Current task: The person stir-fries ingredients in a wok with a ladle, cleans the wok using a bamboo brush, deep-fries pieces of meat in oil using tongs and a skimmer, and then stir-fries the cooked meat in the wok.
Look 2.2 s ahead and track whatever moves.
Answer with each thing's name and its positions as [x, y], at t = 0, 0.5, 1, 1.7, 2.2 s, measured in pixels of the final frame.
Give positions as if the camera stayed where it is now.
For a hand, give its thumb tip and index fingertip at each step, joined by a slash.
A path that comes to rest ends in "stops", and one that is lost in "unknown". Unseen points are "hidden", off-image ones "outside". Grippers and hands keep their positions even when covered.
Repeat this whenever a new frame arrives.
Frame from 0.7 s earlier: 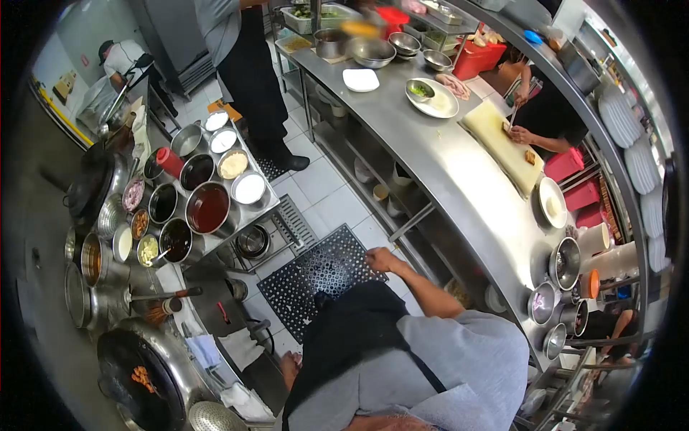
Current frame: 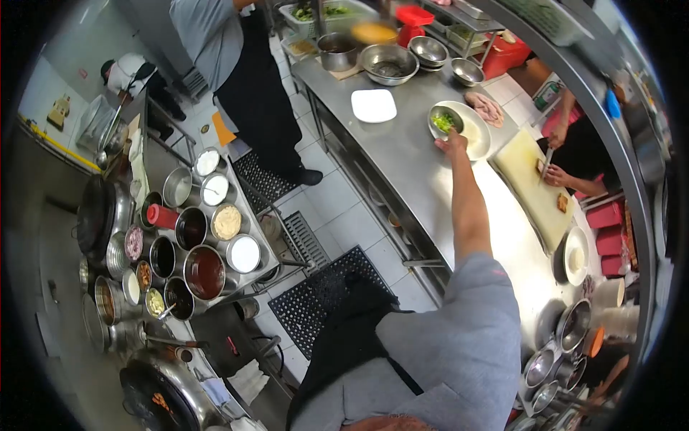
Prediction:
small steel bowl: [445, 122] [359, 138] [144, 390] [147, 404] [126, 343]
chopped green and red vegetables: [442, 123] [365, 137] [142, 379] [163, 399] [163, 399]
left hand: [314, 375]/[313, 376] [343, 385]/[343, 386] [355, 380]/[355, 380] [358, 391]/[359, 388] [330, 401]/[328, 404]
right hand: [450, 125]/[448, 132] [377, 150]/[372, 146] [145, 373]/[134, 365] [141, 387]/[138, 391] [142, 328]/[127, 313]

